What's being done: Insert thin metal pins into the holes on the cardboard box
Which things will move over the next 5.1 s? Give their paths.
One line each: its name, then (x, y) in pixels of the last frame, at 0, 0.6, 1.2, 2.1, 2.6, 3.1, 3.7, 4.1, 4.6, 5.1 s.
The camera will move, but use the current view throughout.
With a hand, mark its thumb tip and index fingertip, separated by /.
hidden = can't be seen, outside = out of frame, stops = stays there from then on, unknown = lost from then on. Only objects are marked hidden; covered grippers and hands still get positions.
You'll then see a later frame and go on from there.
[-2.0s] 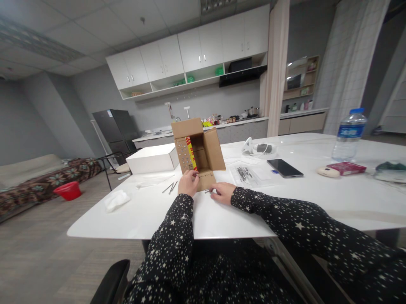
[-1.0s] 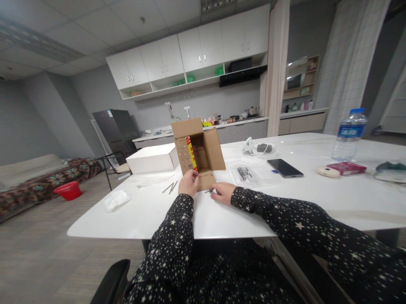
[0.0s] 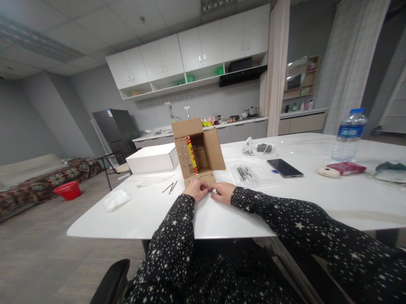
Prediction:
thin metal pin: (208, 191) (209, 191) (209, 190) (201, 177) (204, 176) (203, 174) stops
left hand: (210, 189)/(208, 191) (209, 191)/(209, 192) (208, 188)/(206, 190) (200, 177)/(201, 176) (205, 178)/(206, 177) (202, 177)/(202, 176) (200, 176)/(201, 175) (199, 177)/(201, 176) (200, 175)/(201, 172) (200, 174)/(201, 172)

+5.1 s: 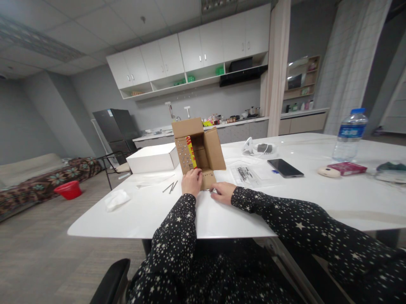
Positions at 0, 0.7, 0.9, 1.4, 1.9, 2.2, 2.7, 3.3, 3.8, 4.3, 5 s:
thin metal pin: hidden hidden hidden hidden hidden (210, 189) (209, 189) (203, 177) (204, 177) (202, 175) (200, 174)
left hand: (201, 174)/(202, 171) (202, 175)/(203, 174) (202, 176)/(203, 175) (202, 177)/(203, 176) (207, 183)/(209, 183) (211, 188)/(210, 188) (210, 188)/(208, 189) (204, 179)/(204, 178) (205, 178)/(205, 178) (203, 177)/(203, 176) (201, 176)/(201, 176)

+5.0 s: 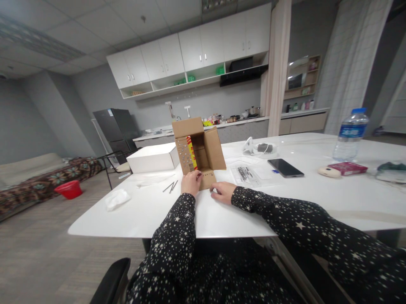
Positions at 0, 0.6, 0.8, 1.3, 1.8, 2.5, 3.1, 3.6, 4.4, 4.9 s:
left hand: (201, 176)/(201, 175) (203, 175)/(202, 175) (201, 174)/(201, 173) (201, 173)/(200, 168) (202, 174)/(203, 169) (201, 174)/(202, 166) (202, 176)/(204, 170) (202, 175)/(201, 176) (207, 179)/(207, 179) (209, 186)/(211, 188)

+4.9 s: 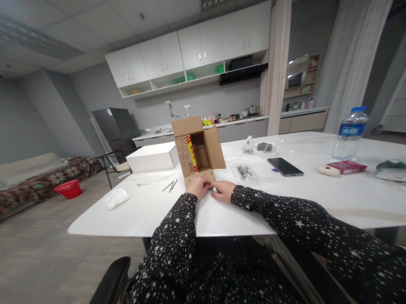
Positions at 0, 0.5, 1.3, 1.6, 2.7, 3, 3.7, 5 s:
thin metal pin: hidden hidden (213, 189) (213, 189) (214, 187) (214, 186) (214, 185) (202, 173)
left hand: (209, 186)/(211, 187) (208, 187)/(210, 189) (210, 188)/(211, 189) (207, 185)/(209, 185) (212, 190)/(212, 190) (212, 188)/(211, 190) (214, 185)/(214, 186) (202, 173)/(203, 173)
right hand: (213, 194)/(211, 192) (213, 194)/(211, 192) (213, 193)/(211, 189) (213, 193)/(212, 189) (219, 188)/(214, 186) (218, 188)/(214, 184) (217, 186)/(214, 186) (216, 190)/(216, 188)

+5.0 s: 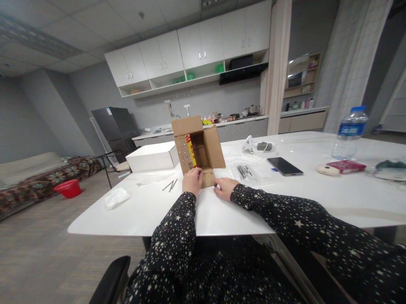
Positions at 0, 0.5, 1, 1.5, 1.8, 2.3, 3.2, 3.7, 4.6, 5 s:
thin metal pin: (202, 172) hidden hidden hidden hidden (193, 176) (194, 178) (192, 174) (204, 178) (206, 184)
left hand: (202, 173)/(202, 173) (203, 173)/(205, 170) (204, 176)/(205, 174) (201, 177)/(202, 175) (198, 176)/(198, 174) (194, 178)/(194, 175) (192, 180)/(193, 175) (191, 177)/(193, 172) (203, 185)/(205, 182) (205, 188)/(208, 185)

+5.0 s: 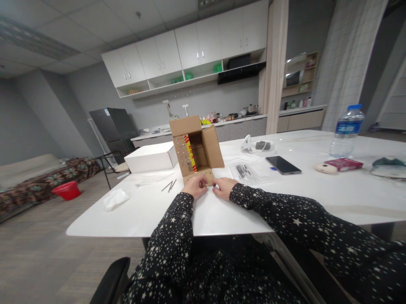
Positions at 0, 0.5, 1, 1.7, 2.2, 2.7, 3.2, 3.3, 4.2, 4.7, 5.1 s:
thin metal pin: (205, 184) (205, 184) (194, 177) (193, 176) (193, 177) (194, 176) (194, 176) (193, 176) (190, 172) (200, 175) (201, 178)
left hand: (204, 188)/(207, 185) (204, 187)/(207, 185) (195, 180)/(195, 176) (192, 178)/(193, 174) (195, 179)/(193, 176) (194, 180)/(194, 175) (193, 179)/(194, 176) (193, 179)/(193, 176) (191, 172)/(191, 171) (202, 176)/(203, 175) (205, 178)/(204, 178)

